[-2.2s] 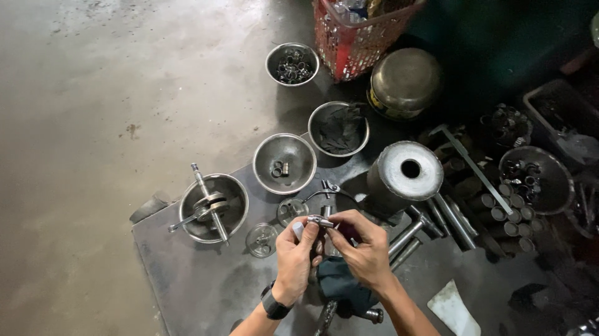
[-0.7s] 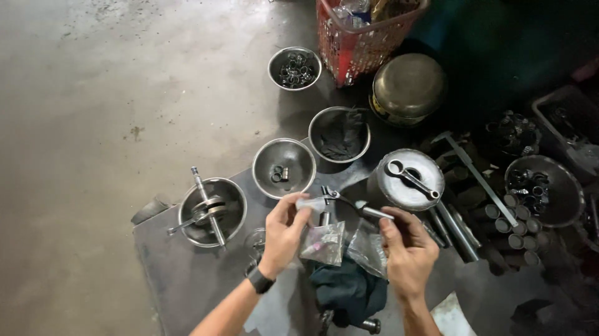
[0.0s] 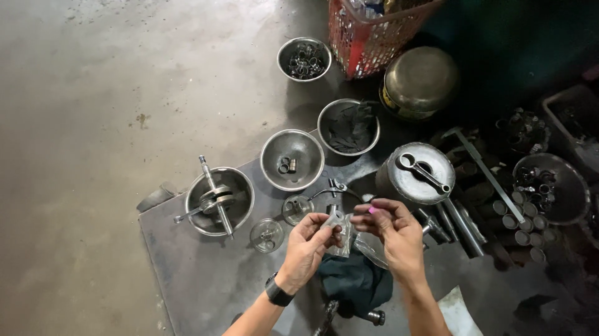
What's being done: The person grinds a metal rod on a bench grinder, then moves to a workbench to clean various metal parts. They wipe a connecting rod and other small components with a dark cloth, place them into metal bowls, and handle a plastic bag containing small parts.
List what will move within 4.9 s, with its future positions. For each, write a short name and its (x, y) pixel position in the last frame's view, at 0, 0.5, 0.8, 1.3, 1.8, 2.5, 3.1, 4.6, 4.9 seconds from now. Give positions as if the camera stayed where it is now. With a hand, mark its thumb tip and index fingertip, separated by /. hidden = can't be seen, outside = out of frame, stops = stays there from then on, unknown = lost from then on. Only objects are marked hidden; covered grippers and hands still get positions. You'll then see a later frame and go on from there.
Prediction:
clear plastic tube: (330, 223) (332, 224) (333, 224) (334, 228) (330, 226) (372, 222) (333, 238) hidden hidden
pink plastic cap: (373, 211) (364, 213) (365, 211) (344, 220) (336, 219) (382, 216) (332, 232) hidden hidden
small plastic bag of parts: (341, 240) (341, 240) (341, 240) (341, 240) (339, 233) (337, 226) (335, 232) hidden (338, 229)
larger clear plastic bag: (371, 249) (371, 249) (371, 249) (371, 249) (371, 249) (371, 249) (373, 230) (346, 230) (299, 250)
left hand: (327, 228)/(330, 219) (328, 230)/(330, 220) (327, 231)/(330, 222) (330, 236)/(332, 227) (331, 236)/(332, 232) (345, 235)/(337, 232) (328, 232)/(327, 235) (319, 226)/(321, 215) (280, 268)/(282, 261)
right hand: (376, 210)/(370, 201) (370, 212)/(366, 203) (366, 215)/(362, 203) (348, 227)/(344, 214) (330, 246)/(337, 212) (375, 223)/(377, 211) (358, 241)/(360, 232) (355, 214)/(341, 209) (381, 208)/(374, 208)

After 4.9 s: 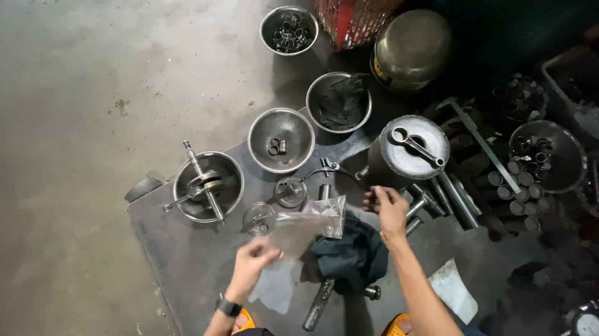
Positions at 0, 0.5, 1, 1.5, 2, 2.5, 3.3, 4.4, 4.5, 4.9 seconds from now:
steel connecting rod: (417, 147) (417, 147) (417, 147) (417, 147) (417, 147) (417, 147) (417, 147) (292, 227) (292, 232) (303, 238)
steel piston pin: hidden hidden (328, 155) hidden hidden hidden hidden (347, 209) (347, 207) (325, 214)
translucent pin sleeve: hidden hidden (327, 154) (321, 203) (322, 203) (323, 207) (306, 182) (268, 216) (268, 221) (278, 228)
left hand: (275, 254)/(277, 247) (307, 279)/(297, 246) (291, 218)/(289, 201) (322, 199)/(329, 202) (323, 205)/(331, 203) (319, 202)/(326, 203) (323, 188)/(323, 182) (288, 203)/(307, 197) (286, 207)/(305, 201) (297, 214)/(315, 207)
right hand: (377, 189)/(371, 189) (350, 183)/(352, 172) (337, 163)/(337, 152) (335, 216)/(325, 209) (337, 214)/(325, 208) (332, 222)/(322, 211) (328, 224)/(320, 223) (344, 214)/(342, 204) (343, 213)/(344, 202) (329, 226)/(334, 208)

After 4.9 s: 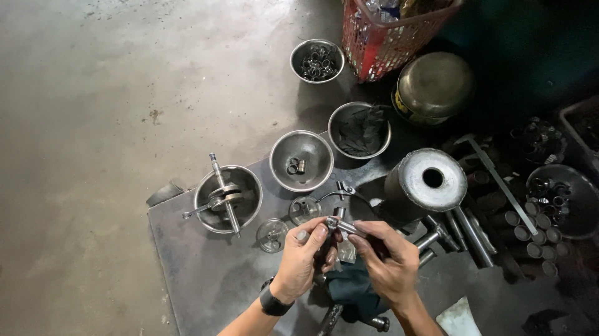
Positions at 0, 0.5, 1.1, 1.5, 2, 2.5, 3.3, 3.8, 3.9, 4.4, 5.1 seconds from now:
steel connecting rod: (325, 249) (325, 248) (330, 250) (333, 239) (347, 258) (345, 258) (322, 257) (328, 260) (328, 260) (323, 226) (310, 233)
steel piston pin: (349, 228) (344, 229) (343, 230) (346, 224) (359, 233) (359, 243) (334, 228) (341, 232) (341, 232) (321, 205) (308, 209)
translucent pin sleeve: (302, 237) (303, 237) (307, 243) (322, 247) (339, 276) (331, 268) (304, 243) (309, 247) (310, 248) (353, 194) (402, 134)
left hand: (322, 226)/(338, 220) (324, 228)/(339, 223) (331, 233)/(340, 233) (340, 233)/(343, 226) (350, 258)/(355, 241) (350, 253)/(350, 245) (321, 236)/(333, 248) (325, 237)/(338, 254) (324, 238)/(337, 255) (331, 236)/(324, 213) (310, 223)/(317, 218)
right hand: (352, 239)/(358, 223) (352, 242)/(355, 225) (348, 239)/(348, 225) (354, 234)/(358, 221) (361, 249)/(351, 221) (354, 258)/(346, 232) (350, 247)/(360, 219) (351, 241)/(353, 229) (351, 241)/(353, 229) (330, 243)/(335, 228) (432, 116)/(403, 117)

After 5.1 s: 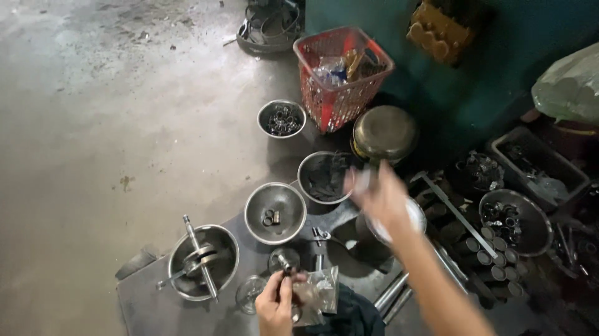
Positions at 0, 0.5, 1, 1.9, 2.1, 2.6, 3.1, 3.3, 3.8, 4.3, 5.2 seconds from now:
steel connecting rod: (289, 289) (300, 287) (315, 297) (317, 301) (319, 304) (315, 303) (321, 298) (320, 300) (324, 303) (303, 291) (328, 307)
steel piston pin: (285, 264) (294, 264) (318, 284) (319, 294) (319, 292) (307, 281) (321, 292) (321, 292) (318, 283) (298, 271) (338, 305)
left hand: (288, 278)/(295, 271) (299, 277)/(306, 273) (328, 298)/(322, 290) (328, 303)/(324, 292) (336, 306)/(325, 293) (314, 288)/(326, 291) (325, 295)/(327, 295) (330, 299)/(325, 294) (321, 293)/(326, 301) (306, 285)/(308, 282) (326, 315)/(327, 304)
right hand: (385, 163)/(361, 165) (316, 251)/(304, 239) (322, 290)/(310, 282) (333, 302)/(311, 282) (327, 300)/(312, 287) (337, 290)/(323, 267) (331, 298)/(316, 277) (333, 296)/(317, 278) (333, 285)/(329, 268) (370, 268)/(366, 262) (335, 324)/(335, 290)

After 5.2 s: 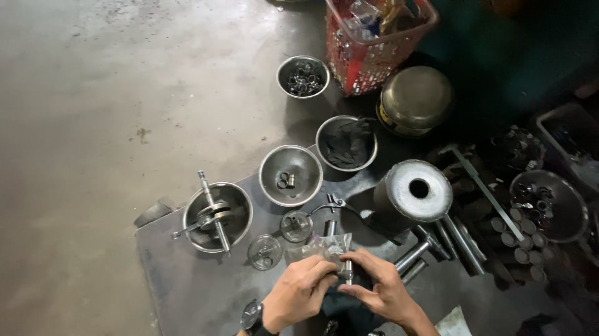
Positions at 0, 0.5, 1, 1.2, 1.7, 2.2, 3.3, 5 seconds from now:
steel connecting rod: (335, 274) (329, 267) (324, 277) (327, 287) (311, 294) (275, 267) (418, 200) (432, 196)
small plastic bag of parts: (337, 245) (337, 245) (337, 245) (337, 245) (337, 245) (337, 245) (583, 220) hidden
larger clear plastic bag: (306, 254) (306, 254) (306, 254) (306, 254) (306, 254) (306, 254) outside hidden
steel piston pin: (348, 272) (338, 255) (331, 260) (333, 265) (313, 261) (305, 193) stops
left hand: (333, 281)/(334, 271) (330, 267)/(334, 260) (337, 271)/(335, 271) (330, 270)/(336, 281) (303, 260)/(314, 284) (269, 249)/(281, 255) (424, 203)/(429, 184) (350, 198)/(351, 197)
right hand: (340, 291)/(343, 258) (333, 262)/(333, 244) (333, 271)/(332, 241) (347, 268)/(333, 244) (328, 256)/(328, 258) (310, 197)/(310, 189) (460, 231)/(461, 212) (418, 250)/(418, 242)

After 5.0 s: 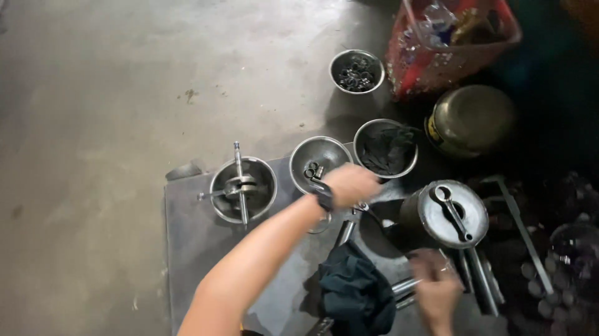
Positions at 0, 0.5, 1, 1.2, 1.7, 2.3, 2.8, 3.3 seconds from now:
dark teal cloth: (357, 290) (378, 288) (392, 286) (367, 268) (341, 245) (362, 241) (352, 248) (357, 251)
thick steel crank pin: (319, 172) (320, 175) (322, 179) (322, 212) (327, 234) (324, 234) (319, 243) (326, 243)
left hand: (365, 194)/(366, 194) (320, 181)/(322, 174) (323, 194)/(324, 169) (321, 228)/(318, 199) (323, 242)/(316, 223) (316, 238)/(323, 235) (316, 251)/(319, 234) (316, 253)/(319, 235)

